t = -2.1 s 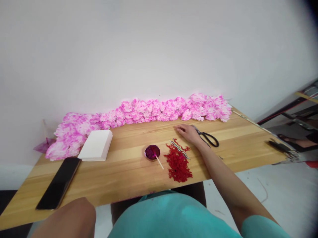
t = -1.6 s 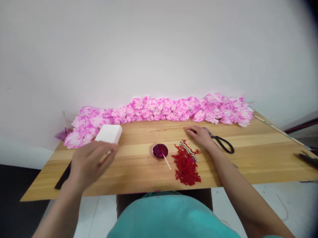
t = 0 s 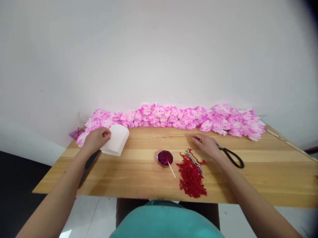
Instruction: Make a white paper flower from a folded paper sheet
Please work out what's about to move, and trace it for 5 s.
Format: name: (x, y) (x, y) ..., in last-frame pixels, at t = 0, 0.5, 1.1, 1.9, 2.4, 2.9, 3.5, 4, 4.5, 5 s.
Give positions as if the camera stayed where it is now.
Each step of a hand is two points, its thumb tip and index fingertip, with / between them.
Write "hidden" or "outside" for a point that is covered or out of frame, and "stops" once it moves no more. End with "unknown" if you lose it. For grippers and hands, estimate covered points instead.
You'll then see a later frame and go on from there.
white paper sheet: (116, 139) (120, 137) (128, 138) (155, 134) (158, 122) (161, 134) (163, 137) (159, 128) (156, 121) (153, 124)
black-handled scissors: (228, 154) (228, 154) (228, 154) (228, 154) (228, 154) (228, 154) (228, 154) (228, 154) (221, 153) (230, 145)
left hand: (108, 135)/(109, 135) (130, 144)/(132, 144) (120, 144)/(119, 141) (125, 141)/(125, 138) (162, 143)/(158, 129) (158, 134)/(158, 134) (153, 135)/(154, 130) (158, 127)/(157, 123) (152, 119)/(151, 115) (149, 122)/(150, 117)
right hand: (193, 137)/(189, 135) (139, 126)/(135, 133) (139, 134)/(137, 125) (167, 127)/(164, 119) (161, 115)/(163, 109) (166, 126)/(163, 116) (171, 132)/(167, 129) (194, 133)/(192, 127) (224, 156)/(224, 151) (230, 146)/(223, 136)

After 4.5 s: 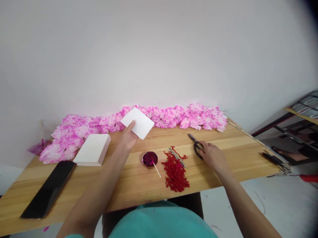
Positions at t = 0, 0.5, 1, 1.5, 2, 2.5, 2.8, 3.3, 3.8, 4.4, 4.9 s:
white paper sheet: (138, 123) (135, 126) (137, 126) (137, 126) (140, 127) (140, 128) (141, 128) (141, 129) (143, 130) (142, 130) (145, 132)
black-handled scissors: (198, 146) (203, 139) (168, 142) (166, 142) (168, 140) (168, 141) (168, 142) (167, 144) (167, 142) stops
left hand: (134, 121)/(133, 117) (132, 124)/(132, 120) (130, 124)/(132, 120) (130, 124)/(133, 119) (137, 126)/(137, 121) (137, 126)/(137, 121) (137, 127)/(138, 122) (137, 127)/(139, 123) (139, 129)/(141, 126) (139, 129)/(140, 126) (142, 131)/(143, 128)
right hand: (201, 149)/(200, 144) (203, 140)/(198, 131) (166, 135)/(156, 138) (163, 135)/(154, 139) (166, 133)/(156, 137) (166, 134)/(156, 139) (165, 134)/(157, 140) (168, 137)/(156, 143) (166, 135)/(156, 141) (166, 136)/(160, 147) (164, 133)/(165, 150)

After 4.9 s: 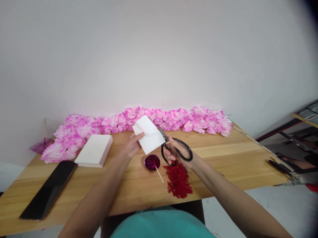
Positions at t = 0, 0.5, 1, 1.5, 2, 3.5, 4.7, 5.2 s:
white paper sheet: (148, 135) (147, 134) (148, 136) (149, 136) (148, 137) (152, 140) stops
left hand: (145, 133)/(146, 131) (146, 133)/(146, 130) (148, 135)/(148, 131) (148, 135)/(148, 131) (148, 134)/(147, 131) (152, 139)/(151, 134) stops
right hand: (169, 137)/(169, 154) (169, 140)/(160, 142) (169, 137)/(165, 145) (169, 137)/(165, 147) (168, 140)/(161, 143) (168, 138)/(163, 143) (168, 138)/(168, 147) (169, 138)/(167, 146)

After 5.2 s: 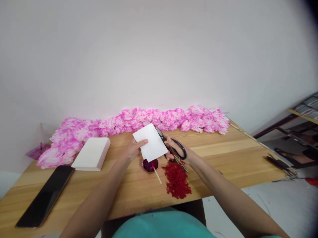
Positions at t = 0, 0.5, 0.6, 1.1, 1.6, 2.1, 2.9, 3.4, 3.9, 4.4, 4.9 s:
white paper sheet: (151, 142) (150, 143) (151, 144) (151, 143) (152, 144) (151, 144) (153, 141) (153, 143) (151, 135) (151, 137) (152, 138)
black-handled scissors: (169, 144) (169, 145) (169, 144) (168, 142) (169, 142) (171, 141) (210, 149) stops
left hand: (149, 140)/(148, 136) (150, 142)/(149, 136) (150, 142)/(150, 136) (150, 141)/(150, 136) (151, 143)/(151, 137) (149, 142)/(149, 137) (154, 147)/(151, 141) (152, 146)/(150, 141) (146, 136)/(145, 134) (145, 135)/(145, 135) (146, 137)/(146, 137)
right hand: (166, 138)/(164, 147) (165, 137)/(164, 148) (165, 136)/(164, 147) (164, 136)/(164, 147) (165, 134)/(165, 149) (169, 133)/(168, 142) (165, 140)/(163, 129) (158, 135)/(163, 139) (153, 132)/(156, 134) (163, 133)/(159, 129) (162, 138)/(162, 129)

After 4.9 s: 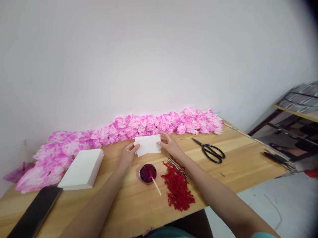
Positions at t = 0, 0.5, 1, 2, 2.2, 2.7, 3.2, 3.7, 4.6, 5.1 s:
white paper sheet: (148, 145) (148, 145) (147, 150) (150, 141) (151, 141) (152, 153) (153, 146) (149, 143) (149, 146) (151, 146)
left hand: (141, 145)/(141, 145) (142, 145)/(142, 143) (144, 146)/(142, 146) (145, 149)/(142, 138) (143, 148)/(140, 137) (142, 147)/(142, 138) (145, 148)/(146, 138) (143, 147)/(143, 135) (143, 147)/(142, 138) (142, 145)/(140, 139)
right hand: (158, 143)/(158, 134) (157, 142)/(159, 145) unknown

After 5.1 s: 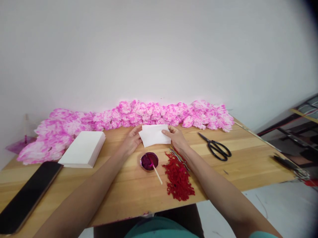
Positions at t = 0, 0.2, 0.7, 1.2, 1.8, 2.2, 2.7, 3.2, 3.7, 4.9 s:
left hand: (145, 132)/(144, 126) (146, 132)/(142, 125) (143, 133)/(142, 133) (146, 132)/(144, 131) (148, 135)/(145, 132) (145, 129)/(142, 129) (148, 132)/(146, 131) stops

